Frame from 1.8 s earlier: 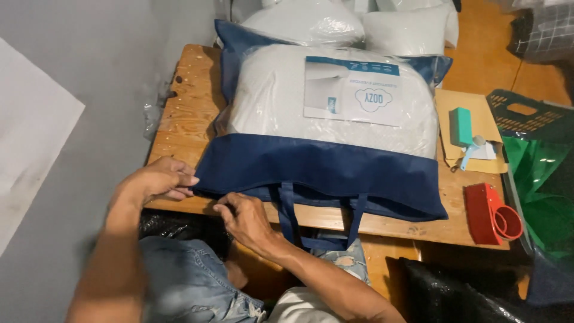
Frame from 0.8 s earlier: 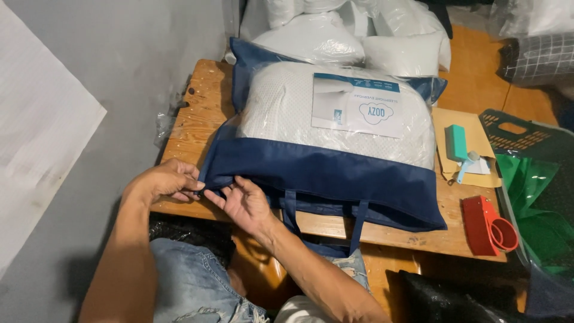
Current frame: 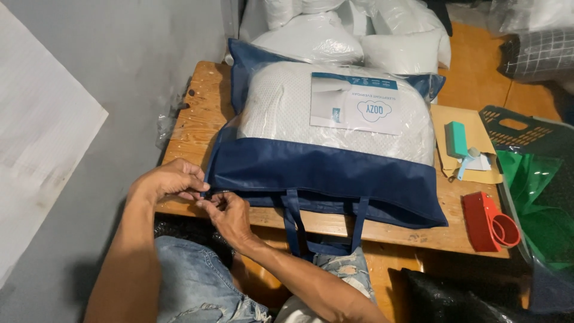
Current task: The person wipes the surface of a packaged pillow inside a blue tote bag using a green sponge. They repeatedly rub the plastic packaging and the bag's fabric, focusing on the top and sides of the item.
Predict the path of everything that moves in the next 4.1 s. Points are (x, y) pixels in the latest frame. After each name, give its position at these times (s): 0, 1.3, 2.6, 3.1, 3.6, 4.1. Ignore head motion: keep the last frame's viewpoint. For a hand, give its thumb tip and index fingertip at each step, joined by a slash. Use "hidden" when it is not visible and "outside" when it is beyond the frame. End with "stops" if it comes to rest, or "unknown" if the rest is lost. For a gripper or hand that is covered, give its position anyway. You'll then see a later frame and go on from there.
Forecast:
left hand: (207, 188)/(206, 187) (204, 192)/(203, 190) (204, 189)/(204, 184) (195, 181)/(195, 175) (196, 165)/(174, 160) (267, 181)/(260, 192)
right hand: (200, 202)/(211, 201) (226, 169)/(233, 165) (208, 195)/(215, 204) (253, 198)/(259, 209) (308, 202)/(307, 206) (284, 203)/(285, 197)

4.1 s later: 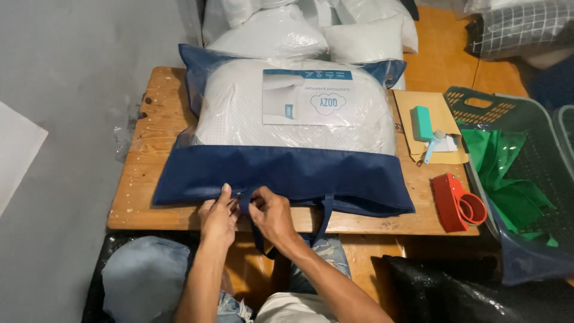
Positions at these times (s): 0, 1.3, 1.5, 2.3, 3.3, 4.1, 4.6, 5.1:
pillow in blue and clear tote bag: (291, 133) (290, 133) (288, 133) (291, 134) (292, 128) (294, 130) (301, 125) (301, 129)
left hand: (230, 183)/(227, 195) (221, 188)/(220, 194) (219, 188)/(217, 192) (318, 188)/(315, 203) (313, 191)/(314, 199) (312, 195)/(312, 206) (311, 217)/(306, 223) (297, 148)/(289, 104)
right hand: (249, 204)/(250, 198) (314, 201)/(317, 205) (320, 202)/(322, 207) (326, 201)/(331, 199) (347, 196)/(346, 198) (425, 202)/(422, 196) (361, 133)/(382, 108) (359, 112)/(370, 93)

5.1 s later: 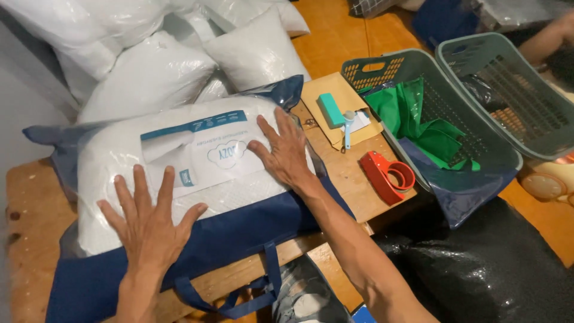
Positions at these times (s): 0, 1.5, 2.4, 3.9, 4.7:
pillow in blue and clear tote bag: (196, 190) (201, 180) (198, 191) (198, 187) (202, 195)
left hand: (201, 211)/(169, 169) (176, 157)/(120, 129) (48, 138)/(17, 166) (69, 202)/(83, 208) (225, 160)/(207, 134)
right hand: (251, 144)/(257, 115) (232, 130)/(251, 102) (226, 137)/(251, 102) (211, 169)/(226, 118) (211, 190)/(226, 134)

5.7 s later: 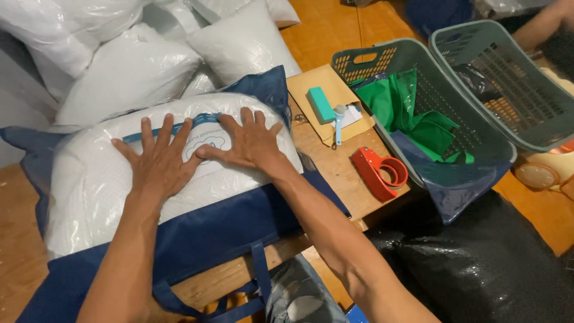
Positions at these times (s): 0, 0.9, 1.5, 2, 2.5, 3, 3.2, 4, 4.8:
pillow in blue and clear tote bag: (179, 187) (179, 190) (184, 195) (188, 186) (183, 190) (182, 193) (182, 193) (180, 190) (165, 179)
green sponge block: (321, 104) (321, 104) (321, 104) (321, 104) (321, 104) (321, 104) (320, 104) (302, 160) (241, 132)
left hand: (203, 146)/(188, 123) (170, 153)/(130, 125) (177, 177)/(124, 137) (162, 186)/(110, 138) (157, 205)/(105, 152) (157, 202)/(106, 154) (155, 202)/(105, 153) (102, 191)/(39, 154) (83, 206)/(46, 206)
right hand: (195, 149)/(220, 118) (201, 165)/(221, 112) (206, 181)/(224, 120) (205, 163)/(223, 110) (204, 172)/(222, 116) (246, 136)/(258, 104) (304, 111)/(315, 100) (289, 178)/(298, 159) (243, 152)/(252, 122)

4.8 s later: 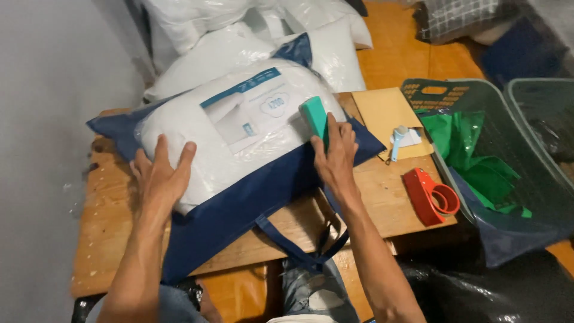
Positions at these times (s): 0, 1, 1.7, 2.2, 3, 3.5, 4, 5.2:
pillow in blue and clear tote bag: (247, 144) (242, 145) (235, 143) (237, 138) (237, 143) (235, 141) (237, 141) (236, 149)
green sponge block: (317, 121) (218, 177) (223, 159) (164, 227) (192, 254) (183, 264) (214, 223) (185, 268)
left hand: (192, 143)/(160, 138) (146, 188)/(139, 189) (167, 213)/(170, 216) (176, 239)/(178, 237) (190, 249)/(191, 248) (193, 256)/(193, 257) (183, 251)/(188, 253) (228, 175)/(229, 149)
right hand: (314, 139)/(329, 115) (224, 192)/(225, 164) (229, 173)/(228, 146) (184, 242)/(168, 214) (205, 267)/(197, 235) (198, 275)/(186, 248) (230, 218)/(214, 210) (184, 272)/(188, 263)

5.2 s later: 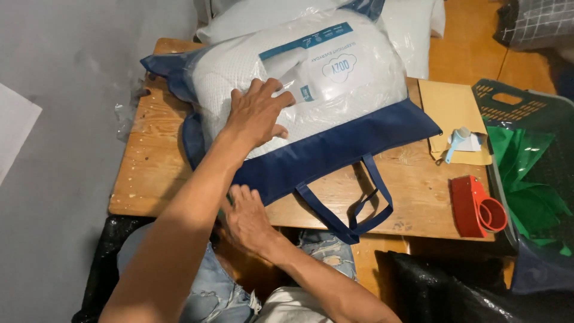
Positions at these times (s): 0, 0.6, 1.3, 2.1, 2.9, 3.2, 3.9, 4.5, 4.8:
green sponge block: (224, 214) (269, 158) (295, 156) (300, 197) (304, 193) stops
left hand: (283, 132)/(291, 106) (284, 109)/(286, 107) (288, 125)/(288, 101) (288, 127)/(289, 103) (292, 130)/(291, 103) (287, 131)/(289, 105) stops
right hand: (221, 217)/(225, 210) (281, 160)/(270, 148) (310, 161)/(302, 148) (313, 204)/(301, 189) (309, 203)/(306, 183) (311, 199)/(310, 183) (308, 199)/(308, 183) (306, 200)/(305, 178) (307, 200)/(305, 176)

